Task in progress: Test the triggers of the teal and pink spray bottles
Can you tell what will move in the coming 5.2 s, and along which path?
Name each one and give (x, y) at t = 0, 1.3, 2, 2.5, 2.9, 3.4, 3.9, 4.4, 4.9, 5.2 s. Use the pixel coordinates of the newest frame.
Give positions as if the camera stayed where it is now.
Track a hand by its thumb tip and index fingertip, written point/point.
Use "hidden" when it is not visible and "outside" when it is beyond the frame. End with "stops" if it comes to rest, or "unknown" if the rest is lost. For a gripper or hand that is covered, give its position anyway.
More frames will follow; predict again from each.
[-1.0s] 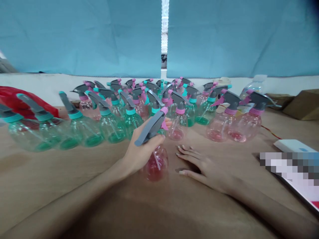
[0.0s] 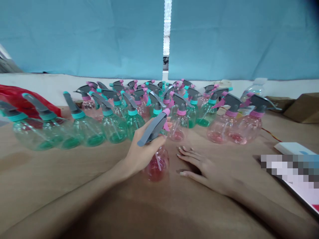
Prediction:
pink spray bottle with grey trigger head: (157, 151) hidden (157, 152) (157, 152) (158, 152) (157, 155) (164, 156) (183, 152) (221, 141) (214, 132)
right hand: (183, 176)/(178, 156) (183, 176)/(177, 155) (183, 176)/(177, 155) (183, 175)/(177, 156) (182, 175)/(178, 156) (183, 175)/(178, 155) (182, 175)/(177, 156) (192, 188)/(187, 152) (205, 161)/(214, 139) (210, 145)/(215, 124)

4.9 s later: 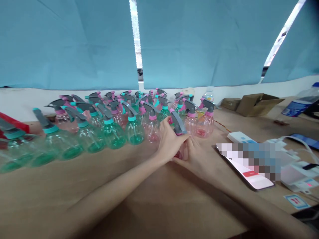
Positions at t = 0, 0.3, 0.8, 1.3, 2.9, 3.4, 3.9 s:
pink spray bottle with grey trigger head: (179, 139) (178, 132) (172, 125) stops
pink spray bottle with grey trigger head: (190, 120) (190, 120) (190, 120) (189, 120) (177, 159) (121, 161) (126, 158)
left hand: (187, 134)/(174, 118) (175, 150)/(166, 129) (161, 159)/(165, 154) (164, 155)/(168, 152) (186, 153)/(174, 127) (124, 147)/(128, 129) (128, 146)/(137, 137)
right hand: (172, 157)/(178, 138) (178, 144)/(180, 126) (172, 136)/(175, 121) (176, 135)/(176, 117) (168, 175)/(176, 150) (123, 209)/(130, 155) (148, 186)/(147, 161)

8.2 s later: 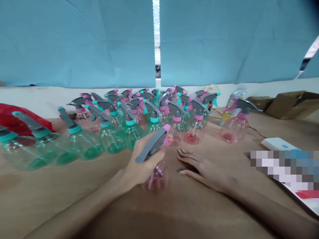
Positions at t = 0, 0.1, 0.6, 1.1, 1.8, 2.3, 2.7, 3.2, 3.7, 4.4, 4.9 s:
left hand: (162, 151)/(162, 153) (161, 151)/(160, 153) (162, 149)/(162, 148) (162, 148)/(160, 148) (162, 147)/(162, 148) (163, 147)/(161, 148) (163, 149)/(168, 132) (163, 151)/(171, 142) (164, 150)/(169, 143) (163, 148)/(163, 146) (163, 148)/(163, 146)

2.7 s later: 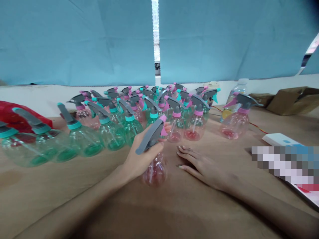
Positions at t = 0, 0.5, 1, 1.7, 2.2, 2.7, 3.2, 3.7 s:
left hand: (162, 143)/(167, 127) (162, 145)/(170, 136) (163, 144)/(168, 137) (161, 142)/(162, 140) (162, 142)/(162, 140) (161, 142)/(165, 139) (161, 147)/(166, 145) unknown

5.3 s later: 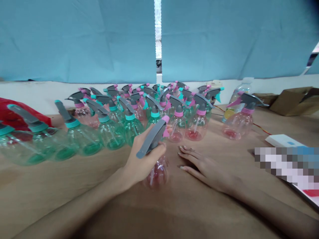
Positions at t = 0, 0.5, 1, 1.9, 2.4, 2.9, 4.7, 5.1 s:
pink spray bottle with grey trigger head: (156, 156) (155, 160) (155, 159) (187, 149) (237, 138) (228, 123) (216, 116) (216, 116)
pink spray bottle with grey trigger head: (240, 119) (240, 119) (240, 119) (240, 119) (240, 119) (240, 119) (238, 115) (265, 121)
left hand: (162, 144)/(164, 144) (161, 148)/(167, 145) (162, 146)/(163, 145) (198, 134)/(192, 122) (256, 134)/(235, 112) (219, 154)/(218, 144) (227, 140)/(223, 131) (234, 139)/(231, 133)

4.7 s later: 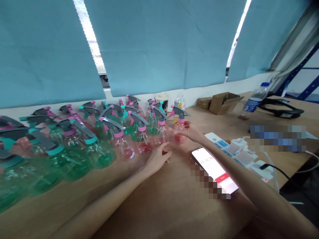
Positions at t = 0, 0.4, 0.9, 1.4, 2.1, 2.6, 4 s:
pink spray bottle with grey trigger head: (180, 126) (190, 134) (139, 184) (96, 205) (88, 205) (87, 204) (92, 200)
left hand: (171, 153)/(170, 143) (167, 156)/(167, 150) (140, 186)/(129, 157) (89, 196)/(97, 169) (92, 190)/(97, 179) (86, 192)/(94, 186) (94, 184)/(96, 184)
right hand: (176, 132)/(180, 124) (182, 144)/(191, 130) (130, 201)/(138, 183) outside/(96, 194) (128, 195)/(127, 179) (132, 192)/(131, 172) (135, 192)/(132, 172)

